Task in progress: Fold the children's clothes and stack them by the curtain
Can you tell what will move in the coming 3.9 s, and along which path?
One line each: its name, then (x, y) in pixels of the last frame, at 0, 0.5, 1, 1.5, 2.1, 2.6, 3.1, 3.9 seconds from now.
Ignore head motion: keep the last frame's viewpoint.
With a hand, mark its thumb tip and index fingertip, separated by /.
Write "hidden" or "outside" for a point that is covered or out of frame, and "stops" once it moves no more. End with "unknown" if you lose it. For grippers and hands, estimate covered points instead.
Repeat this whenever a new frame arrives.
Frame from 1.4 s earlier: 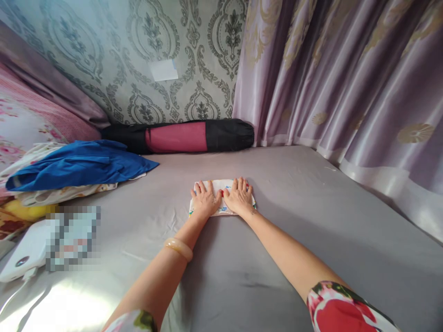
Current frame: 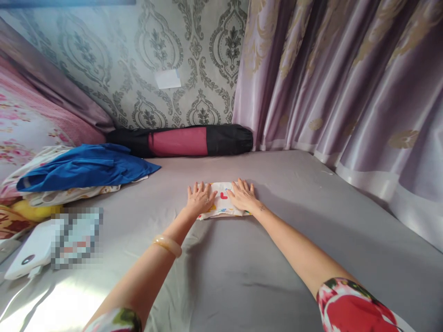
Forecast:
left hand: (216, 193)/(210, 185) (223, 197)/(217, 188) (210, 199)/(209, 192) (202, 197)/(203, 192) (196, 198)/(198, 193) (192, 196)/(196, 192) (191, 194)/(194, 191) (192, 198)/(196, 190)

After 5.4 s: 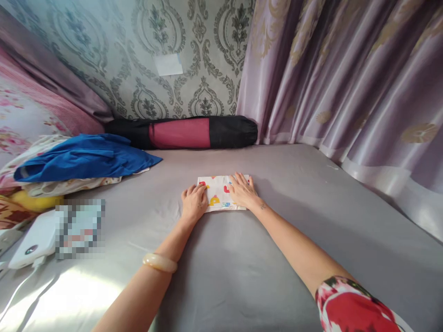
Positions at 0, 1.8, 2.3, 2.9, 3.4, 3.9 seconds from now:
white child's garment with colorful print: (224, 193) (246, 192) (341, 204) (382, 216) (381, 219) (374, 219)
left hand: (203, 194)/(209, 188) (225, 180)/(218, 179) (316, 198)/(306, 198) (353, 211)/(344, 214) (344, 207)/(340, 215) (336, 208)/(333, 210)
right hand: (230, 186)/(230, 177) (270, 190)/(273, 188) (355, 186)/(353, 187) (378, 208)/(389, 201) (376, 211)/(396, 200) (378, 208)/(383, 204)

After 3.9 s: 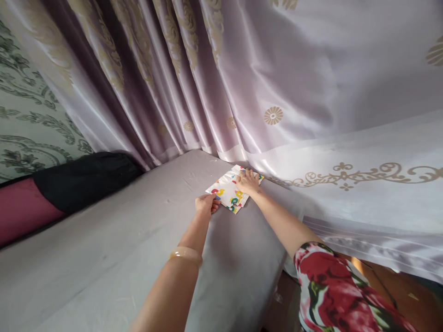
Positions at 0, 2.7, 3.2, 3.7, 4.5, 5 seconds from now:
white child's garment with colorful print: (234, 188) hidden (162, 248) stops
blue Pepsi T-shirt: hidden hidden hidden outside outside (39, 323)

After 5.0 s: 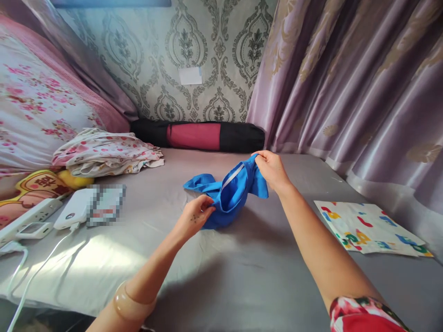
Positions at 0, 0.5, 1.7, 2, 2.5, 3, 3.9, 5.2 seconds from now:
blue Pepsi T-shirt: (227, 196) (231, 177) (223, 201) (225, 200) (226, 166) (232, 139) (233, 148) (227, 218)
left hand: (215, 207)/(213, 204) (160, 138)/(168, 132) (204, 176)/(202, 177) (204, 168)/(199, 169) (187, 100)/(182, 103) (197, 81)/(192, 85) unknown
right hand: (256, 157)/(251, 156) (287, 143)/(279, 146) (254, 176)/(250, 177) (259, 171)/(255, 173) (274, 112)/(271, 115) (284, 82)/(278, 90) (279, 88)/(273, 94) (266, 147)/(261, 149)

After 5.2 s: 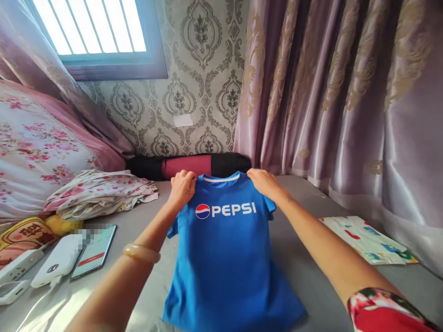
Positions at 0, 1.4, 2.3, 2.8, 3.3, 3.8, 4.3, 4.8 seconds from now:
blue Pepsi T-shirt: (223, 249) (222, 236) (222, 232) (223, 233) (222, 234) (222, 239) (222, 233) (222, 233)
left hand: (195, 180)/(196, 180) (207, 193)/(204, 195) (195, 202)/(192, 201) (192, 201)/(188, 200) (183, 201)/(180, 200) (177, 203)/(175, 200) (211, 202)/(208, 196) (208, 209)/(203, 200)
right hand: (249, 175)/(247, 177) (234, 191)/(235, 192) (253, 197)/(257, 196) (256, 199)/(257, 201) (261, 198)/(261, 197) unknown

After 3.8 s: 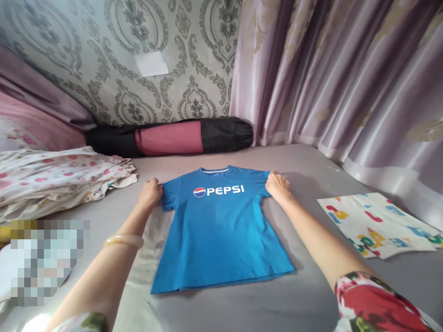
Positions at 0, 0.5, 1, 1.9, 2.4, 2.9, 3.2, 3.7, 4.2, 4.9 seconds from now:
blue Pepsi T-shirt: (219, 224) (220, 223) (220, 223) (219, 226) (219, 224) (218, 230) (220, 233) (221, 228) stops
left hand: (162, 185)/(159, 181) (205, 181)/(201, 173) (201, 191)/(195, 179) (164, 291)/(164, 254) (148, 284)/(159, 251) (147, 290)/(162, 274) (140, 306)/(153, 298) (222, 224)/(224, 211) (194, 219)/(187, 209) (208, 198)/(201, 190)

